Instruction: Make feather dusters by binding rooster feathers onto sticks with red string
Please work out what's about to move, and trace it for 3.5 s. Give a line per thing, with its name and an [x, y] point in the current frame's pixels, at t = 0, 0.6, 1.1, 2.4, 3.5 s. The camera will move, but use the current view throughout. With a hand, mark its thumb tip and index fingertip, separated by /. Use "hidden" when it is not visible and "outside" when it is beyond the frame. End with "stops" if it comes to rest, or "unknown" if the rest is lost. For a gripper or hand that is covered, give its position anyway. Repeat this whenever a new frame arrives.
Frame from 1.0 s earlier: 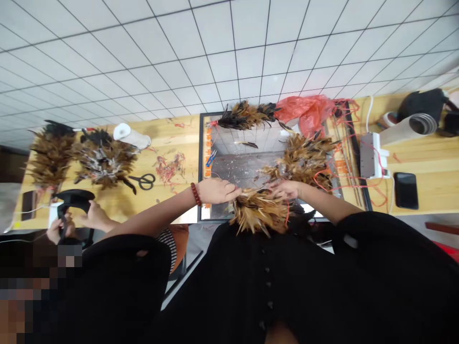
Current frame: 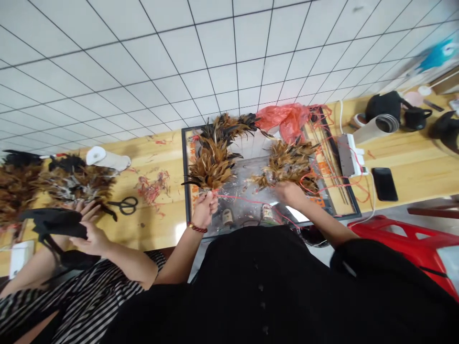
feather duster: [212, 162] [214, 168] [221, 167] [214, 161] [242, 179]
red string: [240, 198] [236, 193] [234, 194] [230, 197] [230, 207]
brown feather: hidden [243, 176] [232, 182] hidden hidden
left hand: [214, 189]/[213, 197] [221, 189]/[227, 195] [226, 190]/[234, 195] [231, 194]/[226, 197] [231, 207]/[228, 206]
right hand: [277, 196]/[274, 195] [244, 186]/[246, 187] [233, 192]/[236, 193] stops

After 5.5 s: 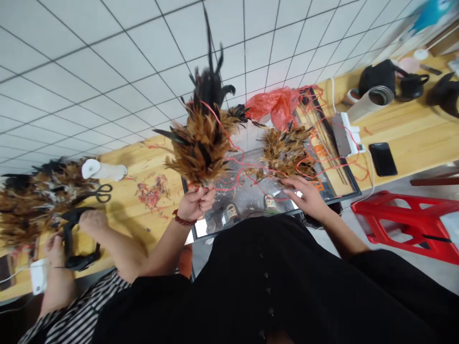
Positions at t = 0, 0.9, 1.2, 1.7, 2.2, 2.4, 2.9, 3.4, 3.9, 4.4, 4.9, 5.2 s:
feather duster: [202, 139] [195, 154] [214, 154] [209, 169] [199, 172] [205, 170] [208, 169] [204, 165] [204, 163] [213, 162] [219, 161] [250, 182]
red string: [233, 182] [241, 183] [239, 189] [236, 195] [242, 193] [249, 194] [251, 204] [225, 191] [225, 190] [227, 189] [226, 193] [262, 202]
brown feather: hidden hidden hidden hidden [241, 168] [229, 192] [216, 186] hidden hidden hidden hidden hidden
left hand: [204, 188]/[209, 191] [206, 193]/[209, 197] [221, 198]/[225, 202] [217, 194]/[222, 199] [211, 192]/[217, 198] [214, 188]/[221, 195] [226, 195]/[227, 197] [222, 190]/[219, 195] [224, 193]/[225, 195] unknown
right hand: [286, 194]/[284, 185] [313, 206]/[313, 204] [237, 200]/[239, 189] [243, 185]/[245, 190] [244, 171]/[242, 171] [233, 185]/[230, 186] [222, 189]/[219, 190] [227, 191]/[231, 195] [219, 187]/[226, 188] [232, 188]/[236, 190] [226, 188]/[228, 188] [224, 189]/[227, 189]

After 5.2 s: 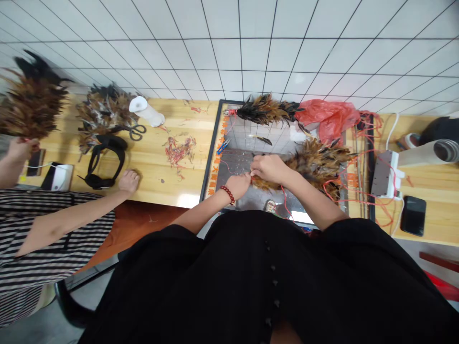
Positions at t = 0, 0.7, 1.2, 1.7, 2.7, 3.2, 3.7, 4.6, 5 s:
feather duster: [276, 177] [277, 195] [279, 200] [247, 111] [255, 142] [257, 151] [258, 150] [259, 146] [254, 143]
red string: [285, 199] hidden hidden [273, 164] [259, 187] [266, 181] [272, 188] [284, 203] [261, 175]
brown feather: hidden hidden hidden hidden hidden hidden [293, 165] [260, 165] hidden
left hand: [248, 182]/[247, 180] [235, 186]/[243, 181] [229, 188]/[239, 184] [240, 158]/[233, 166] unknown

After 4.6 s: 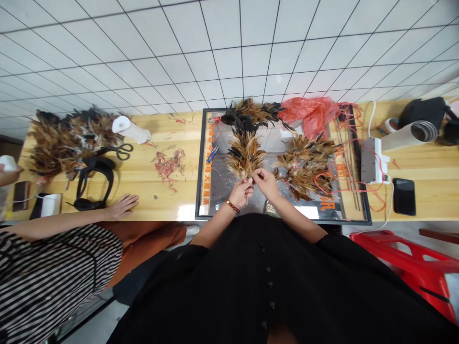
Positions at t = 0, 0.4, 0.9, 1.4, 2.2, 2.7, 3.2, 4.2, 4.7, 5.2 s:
feather duster: [245, 151] [239, 149] [243, 148] [251, 151] [267, 208] [237, 155] [227, 145] [241, 149] [234, 142] [251, 141]
red string: [276, 204] [251, 179] [250, 177] [293, 212] [271, 203] [268, 201] [262, 196] [245, 180] [263, 191] [285, 205]
left hand: [253, 177]/[249, 183] [250, 178]/[241, 182] [254, 181]/[249, 182] [250, 183]/[243, 179] [236, 186]/[233, 185] [220, 180]/[212, 180] [223, 171]/[219, 179] [232, 166]/[245, 178] [248, 173]/[245, 178] [251, 181]/[242, 178]
right hand: [253, 174]/[253, 176] [251, 182]/[255, 186] [247, 176]/[249, 178] [254, 176]/[251, 178] [251, 186]/[253, 182] [294, 213]/[295, 215] [299, 220]/[302, 223] [248, 171]/[252, 175] [248, 174]/[250, 177] [250, 176]/[251, 181]

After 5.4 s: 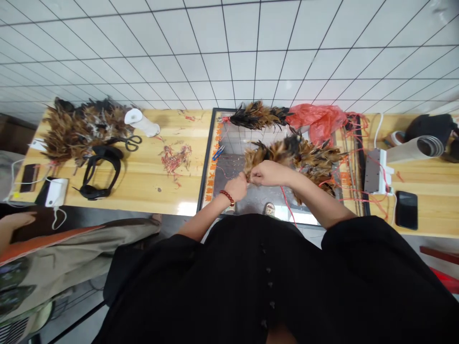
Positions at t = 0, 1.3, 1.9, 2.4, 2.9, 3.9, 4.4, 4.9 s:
feather duster: [269, 156] [238, 128] [197, 94] [276, 126] [250, 150] [254, 149] [256, 146] [258, 138]
red string: [287, 203] [267, 203] [271, 195] [275, 185] [265, 210] [279, 209] [279, 211] [264, 179]
left hand: [248, 184]/[244, 181] [221, 170]/[212, 171] [209, 138]/[203, 147] [270, 168]/[262, 174] [247, 173]/[251, 180] [253, 169]/[257, 181] [262, 176]/[256, 181] [259, 177]/[250, 175]
right hand: [255, 178]/[255, 183] [308, 239]/[309, 243] unknown

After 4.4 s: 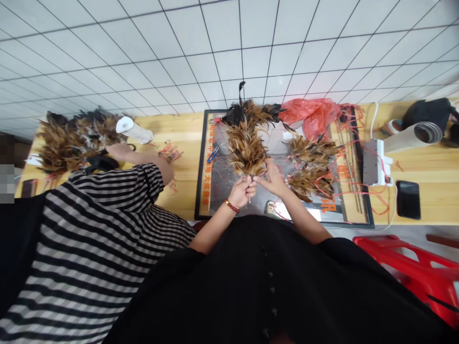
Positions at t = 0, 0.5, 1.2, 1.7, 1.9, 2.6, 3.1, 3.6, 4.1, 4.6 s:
feather duster: [247, 145] [249, 137] [268, 183] [239, 142] [239, 129] [241, 149] [246, 156] [249, 154] [251, 153] [255, 149]
red string: [274, 210] [257, 179] [282, 194] [271, 194] [270, 187] [273, 194] [275, 196] [282, 203] [278, 204] [282, 199]
brown feather: hidden hidden hidden hidden hidden hidden [292, 159] [250, 171] hidden hidden
left hand: [254, 176]/[250, 181] [253, 177]/[244, 175] [237, 180]/[244, 175] [212, 173]/[207, 170] [227, 165]/[218, 170] [244, 177]/[244, 182] [244, 180]/[248, 183] [250, 179]/[250, 185] [256, 180]/[253, 187] [259, 175]/[252, 183]
right hand: [253, 178]/[256, 168] [260, 176]/[261, 183] [242, 161]/[246, 162] [295, 205]/[299, 209] [313, 207]/[316, 213] [289, 177]/[289, 179] [289, 164]/[286, 163] [253, 184]/[248, 180] [253, 179]/[251, 163] [265, 178]/[264, 184]

